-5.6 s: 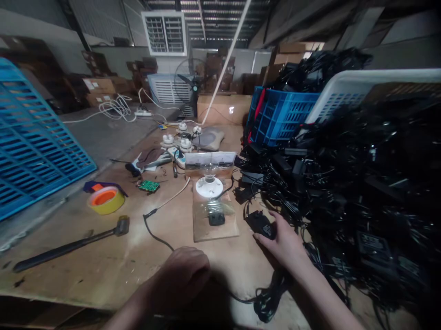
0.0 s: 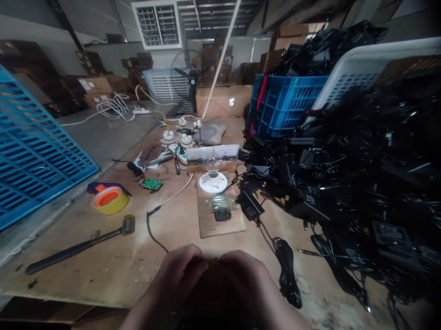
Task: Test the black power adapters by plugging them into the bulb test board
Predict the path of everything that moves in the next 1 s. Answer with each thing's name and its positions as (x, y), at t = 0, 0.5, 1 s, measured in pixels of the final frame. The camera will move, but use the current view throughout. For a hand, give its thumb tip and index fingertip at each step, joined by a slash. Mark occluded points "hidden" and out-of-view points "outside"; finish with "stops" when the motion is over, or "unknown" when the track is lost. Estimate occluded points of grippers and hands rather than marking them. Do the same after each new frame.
left hand: (205, 263)/(204, 268) (215, 273)/(219, 272) (211, 258)/(210, 264)
right hand: (224, 265)/(219, 268) (226, 275)/(222, 285) (242, 209)/(252, 211)

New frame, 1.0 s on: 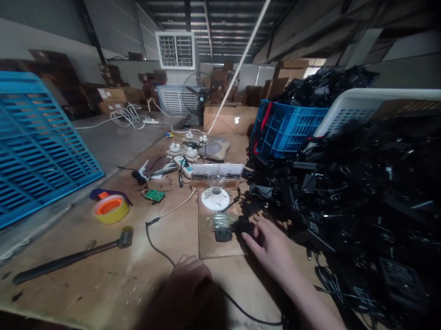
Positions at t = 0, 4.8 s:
right hand: (244, 232)/(254, 235) (317, 196)/(314, 193)

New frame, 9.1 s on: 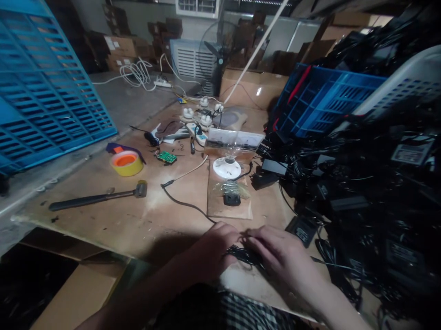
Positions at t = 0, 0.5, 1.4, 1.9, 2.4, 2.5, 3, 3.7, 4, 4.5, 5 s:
black power adapter with cord: (301, 230) (302, 232) (302, 234) (303, 232) (301, 232) (302, 234) (304, 234) (302, 237) (305, 243) (300, 243) (300, 242)
left hand: (231, 254)/(241, 244) (244, 245)/(249, 254) (215, 255)/(227, 251) (216, 249)/(220, 254) (241, 247)/(240, 236) (245, 243)/(246, 240) (237, 254)/(237, 257) (229, 268)/(229, 271) (227, 272)/(228, 276) (230, 263)/(227, 269) (232, 265)/(229, 273)
right hand: (257, 237)/(251, 241) (251, 257)/(242, 225) (247, 264)/(244, 245) (247, 264)/(245, 249) (247, 250)/(248, 254) (248, 248)/(248, 254) (252, 249)/(246, 243) (257, 279)/(246, 286) (256, 299)/(244, 300) (243, 281)/(240, 282) (240, 275)/(233, 277)

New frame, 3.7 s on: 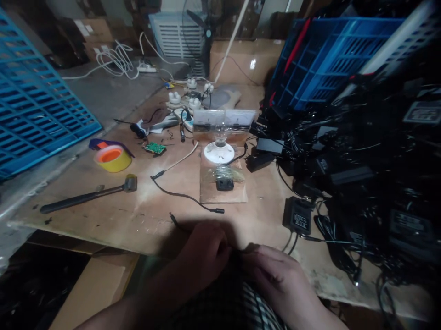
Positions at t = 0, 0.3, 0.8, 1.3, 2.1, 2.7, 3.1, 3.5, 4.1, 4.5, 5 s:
left hand: (224, 251)/(224, 254) (221, 255)/(223, 259) (224, 247)/(222, 253) (226, 248)/(223, 256) (223, 250)/(227, 253) (227, 249)/(231, 250) (227, 249)/(230, 250) (225, 249)/(224, 250) (215, 238)/(209, 242) (207, 197)/(209, 197) (193, 211)/(200, 216)
right hand: (250, 260)/(240, 268) (250, 279)/(238, 280) (239, 262)/(235, 264) (235, 257)/(228, 259) (236, 261)/(230, 259) (235, 253)/(234, 257) (235, 251)/(229, 253) (228, 249)/(229, 252) (246, 245)/(237, 234) (204, 244)/(209, 235) (218, 232)/(212, 233)

